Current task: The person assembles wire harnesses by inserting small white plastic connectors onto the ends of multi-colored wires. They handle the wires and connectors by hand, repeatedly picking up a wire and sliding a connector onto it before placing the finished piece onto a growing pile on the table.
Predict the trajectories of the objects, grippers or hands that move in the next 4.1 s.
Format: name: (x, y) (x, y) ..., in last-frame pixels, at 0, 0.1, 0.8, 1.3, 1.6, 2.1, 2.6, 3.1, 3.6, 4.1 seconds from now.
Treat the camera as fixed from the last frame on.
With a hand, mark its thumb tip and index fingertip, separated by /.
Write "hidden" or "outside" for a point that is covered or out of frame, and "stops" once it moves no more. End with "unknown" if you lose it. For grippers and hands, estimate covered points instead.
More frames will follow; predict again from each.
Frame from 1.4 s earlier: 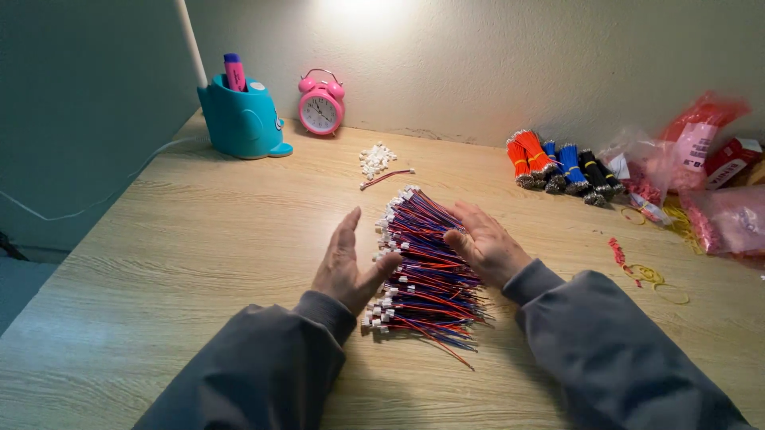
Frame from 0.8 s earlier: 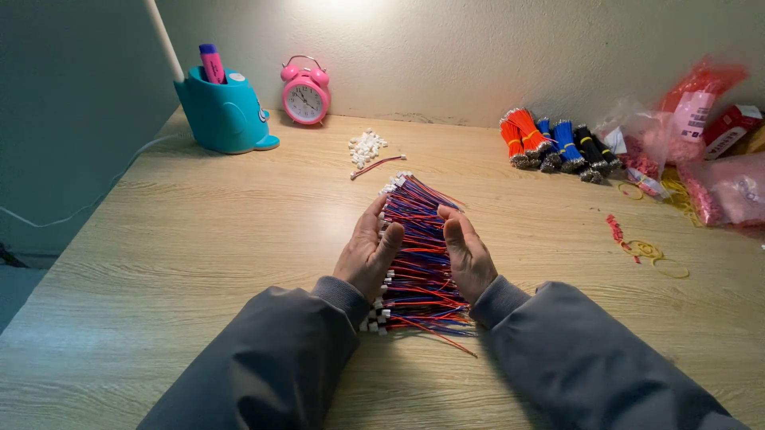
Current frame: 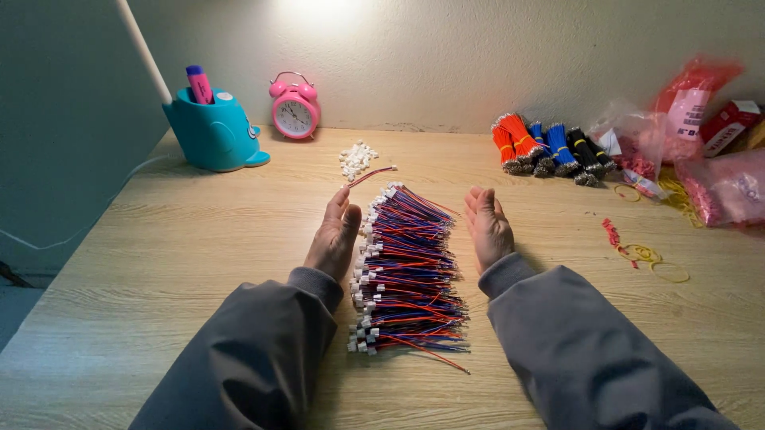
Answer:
pile of red and blue wires with white connectors: (406, 271) (406, 271) (411, 267) (408, 275) (410, 277) (418, 290) (411, 288) (407, 272) (412, 251) (422, 256)
left hand: (360, 205)/(351, 185) (371, 196)/(362, 178) (375, 176)/(372, 163) (376, 182)/(375, 165) (357, 189)/(357, 171) (377, 298)/(369, 250) (375, 300)/(365, 251) (379, 300)/(354, 254) (383, 305)/(357, 257) (357, 298)/(334, 254)
right hand: (494, 187)/(475, 187) (483, 181)/(469, 181) (414, 186)/(416, 176) (400, 204)/(387, 197) (429, 217)/(420, 199) (450, 382)/(453, 294) (427, 348)/(437, 273) (396, 343)/(400, 279) (397, 305)/(407, 256) (451, 315)/(453, 261)

